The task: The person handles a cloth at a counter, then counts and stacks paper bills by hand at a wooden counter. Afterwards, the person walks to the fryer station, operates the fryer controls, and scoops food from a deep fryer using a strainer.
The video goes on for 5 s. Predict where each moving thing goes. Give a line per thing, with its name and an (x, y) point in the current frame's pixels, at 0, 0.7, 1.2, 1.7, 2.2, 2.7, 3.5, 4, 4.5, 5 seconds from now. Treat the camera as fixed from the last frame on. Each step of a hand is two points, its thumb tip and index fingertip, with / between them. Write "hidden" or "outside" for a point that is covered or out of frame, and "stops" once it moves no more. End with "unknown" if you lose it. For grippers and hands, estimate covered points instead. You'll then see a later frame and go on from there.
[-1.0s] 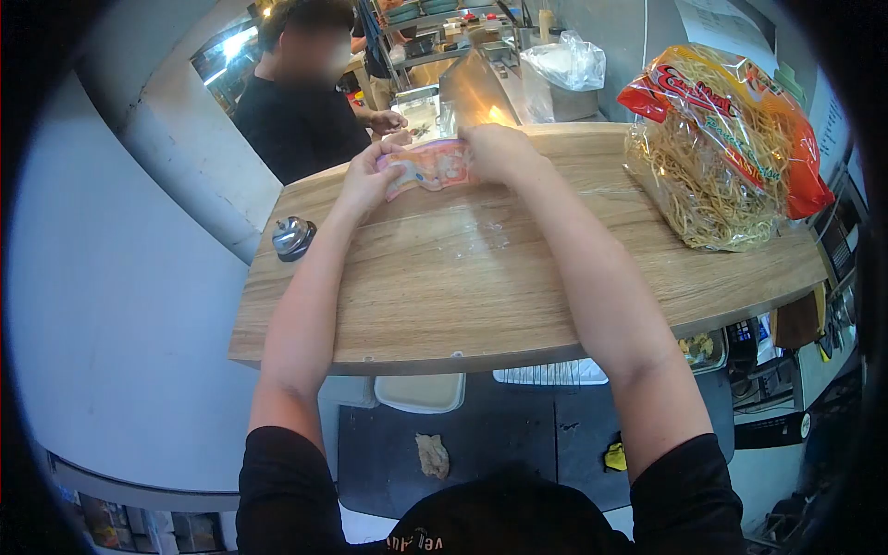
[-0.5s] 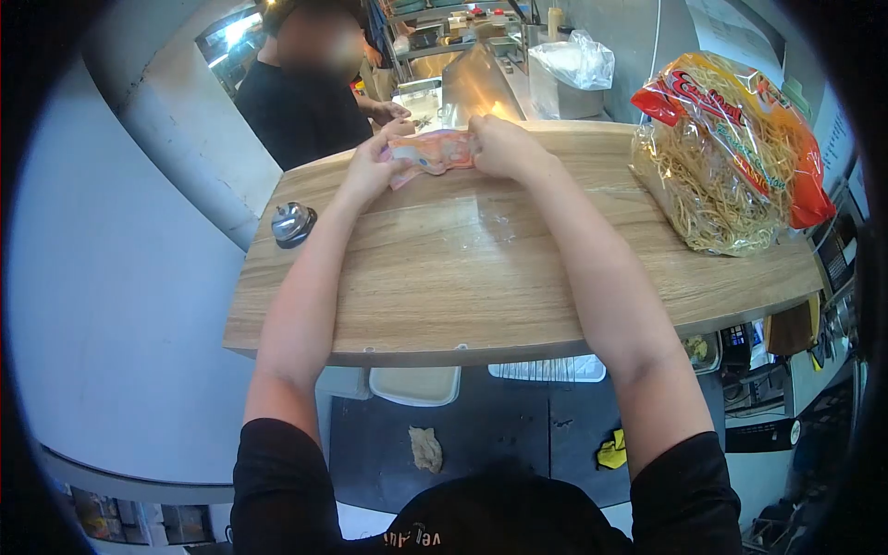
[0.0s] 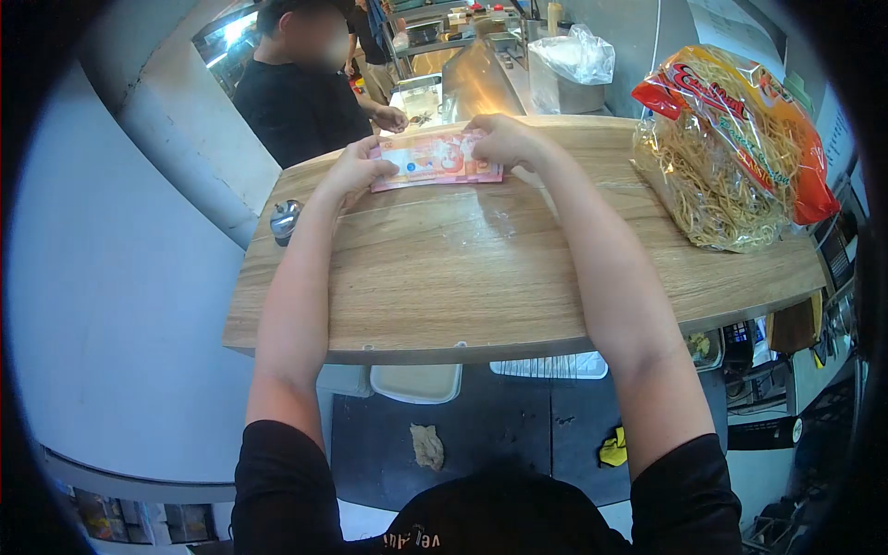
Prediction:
stack of pink and orange banknotes: (437, 158) (422, 171) (378, 195) (359, 189) (364, 187) (384, 204) hidden hidden hidden hidden
chrome service bell: (286, 221) (286, 221) (286, 221) (289, 223) (300, 170) (372, 178) hidden hidden hidden hidden
left hand: (398, 165)/(398, 146) (380, 174)/(389, 151) (362, 178)/(371, 164) (295, 218)/(266, 179) (310, 173)/(292, 160) (381, 180)/(364, 160) unknown
right hand: (476, 152)/(464, 137) (455, 154)/(452, 146) (386, 203)/(372, 181) (387, 217)/(382, 197) stops

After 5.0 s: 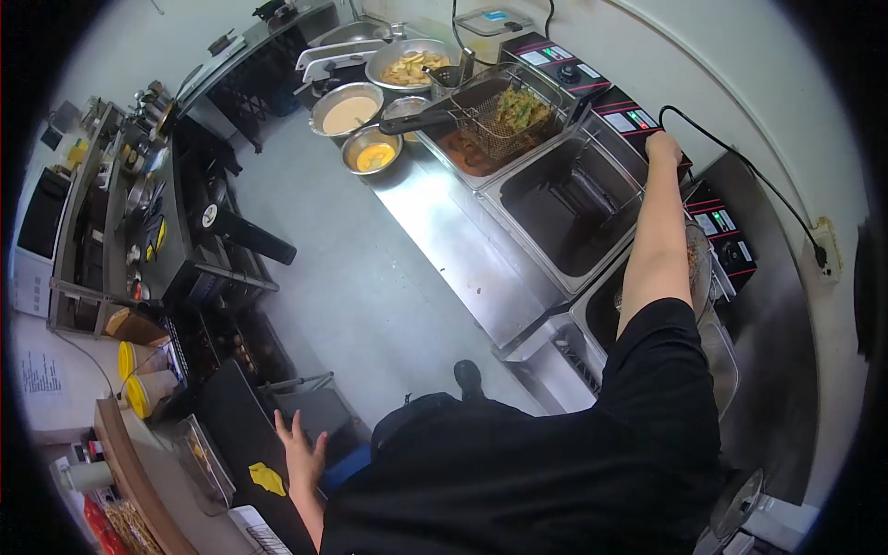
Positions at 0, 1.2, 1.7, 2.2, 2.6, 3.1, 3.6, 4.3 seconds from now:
round long-handled mesh strainer: (697, 266) (682, 283) (738, 329) (469, 533) (405, 523) hidden hidden (395, 536)
black fryer control knob: (660, 139) (669, 158) hidden hidden hidden hidden hidden hidden
left hand: (322, 437)/(296, 413) (404, 297)/(418, 260) (463, 367)/(499, 362) (439, 399)/(466, 416) (432, 469)/(450, 470) (413, 482)/(426, 481) (455, 430)/(469, 429) (462, 421)/(475, 420)
right hand: (653, 137)/(658, 140) (673, 433)/(678, 447) (635, 504)/(621, 521) (372, 503)/(367, 500) (359, 488)/(356, 486) (379, 518)/(379, 518) stops

